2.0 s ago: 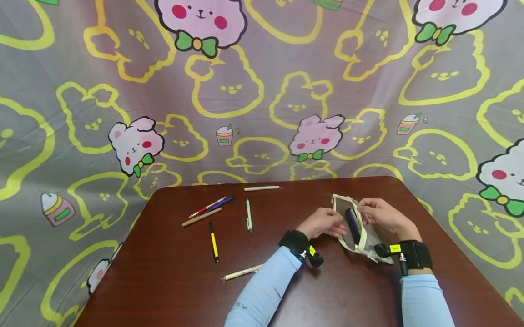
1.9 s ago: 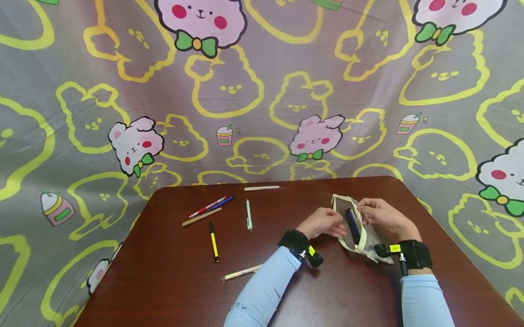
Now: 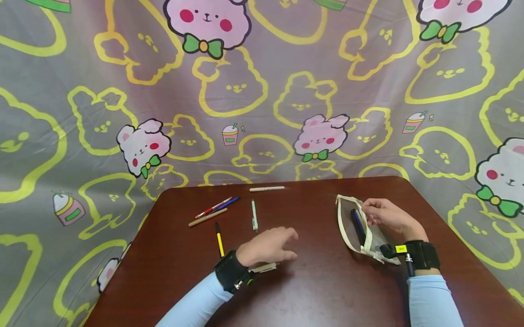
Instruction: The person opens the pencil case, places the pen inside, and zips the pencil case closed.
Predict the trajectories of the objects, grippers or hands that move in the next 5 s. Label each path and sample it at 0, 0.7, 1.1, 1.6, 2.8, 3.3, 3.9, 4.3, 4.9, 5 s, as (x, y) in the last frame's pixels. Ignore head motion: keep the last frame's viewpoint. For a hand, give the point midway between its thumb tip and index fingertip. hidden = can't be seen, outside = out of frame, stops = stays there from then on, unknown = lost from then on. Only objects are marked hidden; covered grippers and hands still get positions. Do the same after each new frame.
cream patterned pen: (257, 270) (257, 270) (258, 269) (261, 261) (310, 224) (329, 219) (342, 222) (347, 221) (353, 229) (353, 229)
left hand: (296, 250) (253, 270) (251, 274) (257, 268) (313, 228) (333, 223) (346, 226) stops

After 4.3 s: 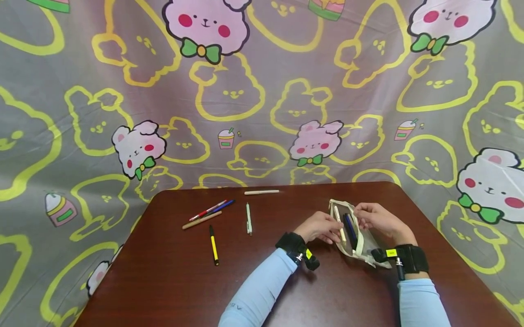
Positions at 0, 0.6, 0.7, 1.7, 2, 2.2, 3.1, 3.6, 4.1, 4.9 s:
pale mint green pen: (248, 218) (248, 218) (248, 218) (248, 218) (248, 218) (248, 218) (249, 217) (249, 217) (258, 216) (290, 215)
left hand: (343, 229) (341, 228) (341, 228) (284, 217) (271, 215) (266, 215) (248, 223) (248, 227) (259, 223) (291, 221)

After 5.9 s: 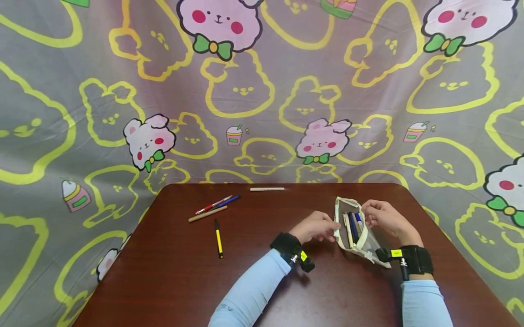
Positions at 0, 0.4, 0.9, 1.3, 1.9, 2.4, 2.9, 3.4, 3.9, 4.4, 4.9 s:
pale mint green pen: (337, 219) (346, 221) (351, 227) stops
yellow and black pen: (219, 239) (219, 239) (219, 239) (219, 239) (219, 239) (219, 239) (219, 239) (219, 239) (219, 239) (219, 239) (233, 231)
left hand: (338, 229) (349, 229) (346, 228) (336, 224) (314, 218) (291, 217) (270, 219) (251, 223) (231, 229) (225, 236) (219, 237)

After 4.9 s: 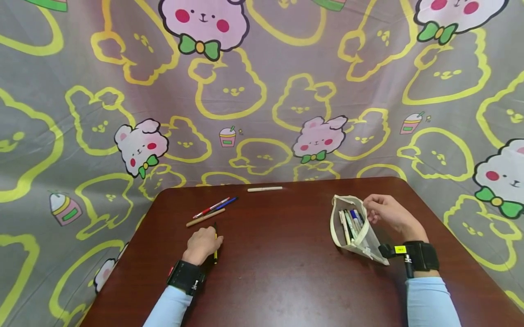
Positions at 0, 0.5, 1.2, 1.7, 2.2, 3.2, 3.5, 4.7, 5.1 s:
yellow and black pen: (216, 243) (216, 244) (238, 233) (254, 228) (277, 225) (322, 224) (330, 223) (336, 221) (334, 220)
left hand: (216, 240) (215, 243) (238, 233) (255, 226) (279, 222) (324, 223) (331, 223) (338, 217) (326, 226)

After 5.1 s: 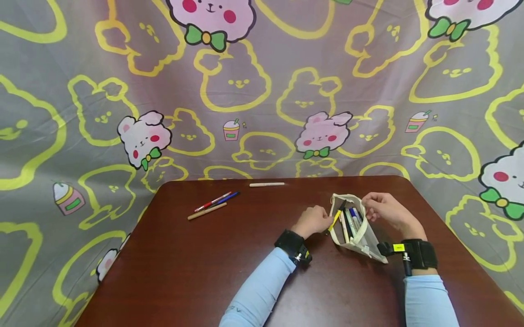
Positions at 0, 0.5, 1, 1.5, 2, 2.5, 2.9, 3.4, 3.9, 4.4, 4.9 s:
left hand: (329, 223) (339, 236) (335, 236) (327, 225) (308, 209) (287, 200) (278, 193) (273, 189) (270, 187) (269, 187) (267, 191)

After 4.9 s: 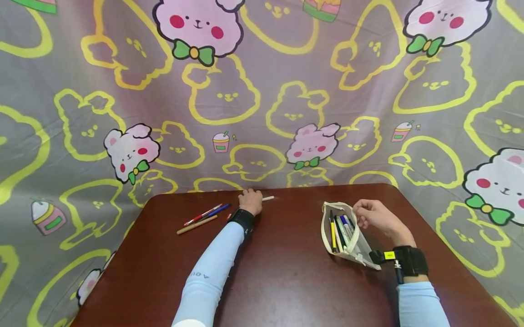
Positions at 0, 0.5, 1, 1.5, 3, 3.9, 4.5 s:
plain white pen: (259, 200) (257, 201) (259, 205) (260, 204) (284, 218) (301, 227) (316, 230)
left hand: (258, 201) (257, 202) (262, 204) (261, 204) (285, 218) (303, 227) (318, 231)

